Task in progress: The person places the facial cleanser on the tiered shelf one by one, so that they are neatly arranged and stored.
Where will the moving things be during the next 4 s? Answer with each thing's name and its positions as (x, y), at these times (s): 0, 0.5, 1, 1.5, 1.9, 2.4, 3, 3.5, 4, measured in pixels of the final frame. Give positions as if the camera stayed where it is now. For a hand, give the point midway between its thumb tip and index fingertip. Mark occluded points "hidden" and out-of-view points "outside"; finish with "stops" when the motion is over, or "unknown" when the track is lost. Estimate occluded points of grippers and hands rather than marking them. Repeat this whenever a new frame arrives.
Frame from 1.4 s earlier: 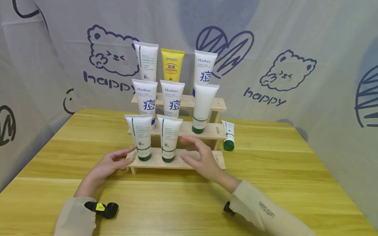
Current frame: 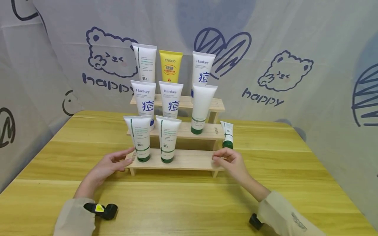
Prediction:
white cleanser tube with green cap: (227, 135) (227, 135) (227, 135) (227, 135) (227, 135) (228, 135) (229, 135) (233, 134) (243, 127)
right hand: (211, 155) (219, 153) (223, 147) (227, 140) (228, 137) (223, 135) (226, 136) (231, 136) (238, 131)

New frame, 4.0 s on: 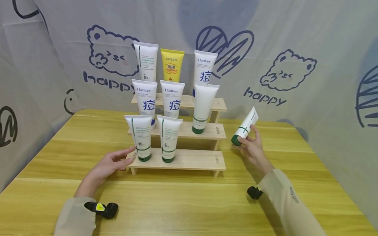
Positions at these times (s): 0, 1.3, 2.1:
white cleanser tube with green cap: (245, 127) (241, 131) (213, 137)
right hand: (240, 131) (232, 134) (205, 142)

